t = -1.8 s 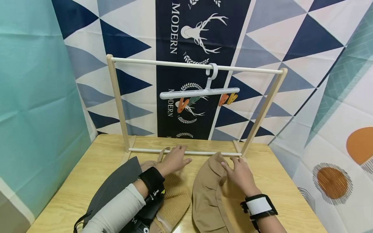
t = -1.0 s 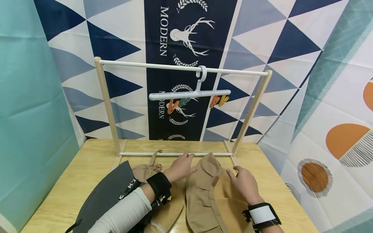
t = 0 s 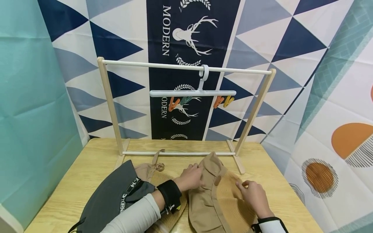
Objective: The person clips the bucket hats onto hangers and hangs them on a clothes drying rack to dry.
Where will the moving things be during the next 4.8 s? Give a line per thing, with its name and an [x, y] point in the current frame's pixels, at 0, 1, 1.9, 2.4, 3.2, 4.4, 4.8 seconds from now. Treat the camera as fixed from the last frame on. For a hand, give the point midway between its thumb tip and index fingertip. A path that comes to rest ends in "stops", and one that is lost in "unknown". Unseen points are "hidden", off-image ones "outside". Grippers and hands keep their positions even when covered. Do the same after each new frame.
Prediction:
left hand: [211, 176] [212, 188] [210, 193] [210, 195] [210, 195] [210, 193] [211, 189]
right hand: [245, 186] [248, 199] [256, 210] [256, 214] [256, 214] [258, 206] [257, 201]

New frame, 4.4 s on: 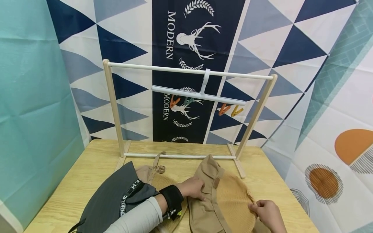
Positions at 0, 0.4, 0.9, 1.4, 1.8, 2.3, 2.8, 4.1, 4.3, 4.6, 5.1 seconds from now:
tan bucket hat with knitted crown: [220, 199] [220, 199] [219, 196] [218, 195] [218, 194] [217, 193] [216, 193] [215, 195] stops
left hand: [211, 196] [211, 192] [216, 180] [216, 176] [216, 173] [216, 167] [218, 160] [231, 161] [231, 164] stops
right hand: [258, 209] [257, 204] [254, 196] [251, 191] [250, 188] [247, 184] [244, 182] [239, 184] [239, 185] stops

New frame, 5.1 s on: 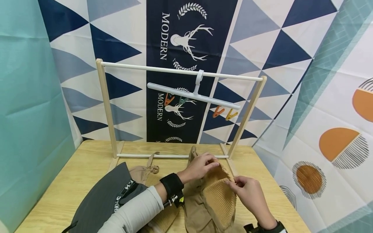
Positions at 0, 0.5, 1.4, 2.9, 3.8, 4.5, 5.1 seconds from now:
tan bucket hat with knitted crown: [210, 193] [209, 192] [209, 189] [209, 169] [212, 162] [211, 160] [209, 160]
left hand: [225, 164] [222, 162] [223, 159] [218, 138] [220, 131] stops
right hand: [234, 183] [232, 182] [237, 170] [239, 129] [241, 119] [236, 114] [236, 115]

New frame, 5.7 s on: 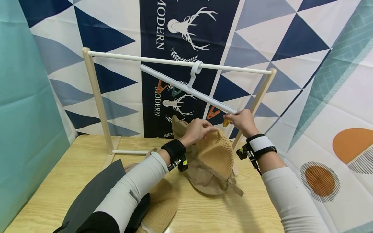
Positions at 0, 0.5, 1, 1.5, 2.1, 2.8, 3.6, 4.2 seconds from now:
tan bucket hat with knitted crown: [211, 162] [212, 160] [218, 160] [217, 157] [216, 159] [218, 156] [215, 155] [211, 155]
left hand: [222, 129] [221, 128] [222, 128] [221, 127] [219, 127] [217, 125] [212, 128] [206, 129]
right hand: [232, 118] [231, 118] [228, 120] [226, 121] [227, 121] [232, 119] [232, 121] [234, 125]

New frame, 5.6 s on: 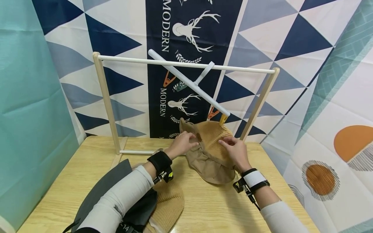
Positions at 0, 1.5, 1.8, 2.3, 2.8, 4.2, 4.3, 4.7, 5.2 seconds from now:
left hand: [203, 141] [197, 140] [193, 142] [187, 145] [185, 148] [177, 167] [176, 168] [176, 174] [175, 180]
right hand: [227, 140] [213, 147] [212, 149] [206, 156] [203, 156] [190, 179] [189, 180] [187, 189] [186, 198]

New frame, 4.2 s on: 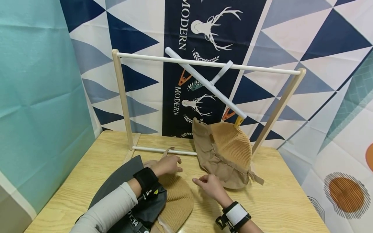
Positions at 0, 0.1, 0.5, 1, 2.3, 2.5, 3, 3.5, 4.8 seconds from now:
left hand: [188, 167] [188, 168] [187, 175] [185, 180] [183, 183] stops
right hand: [201, 181] [200, 183] [198, 192] [196, 200] [196, 206] stops

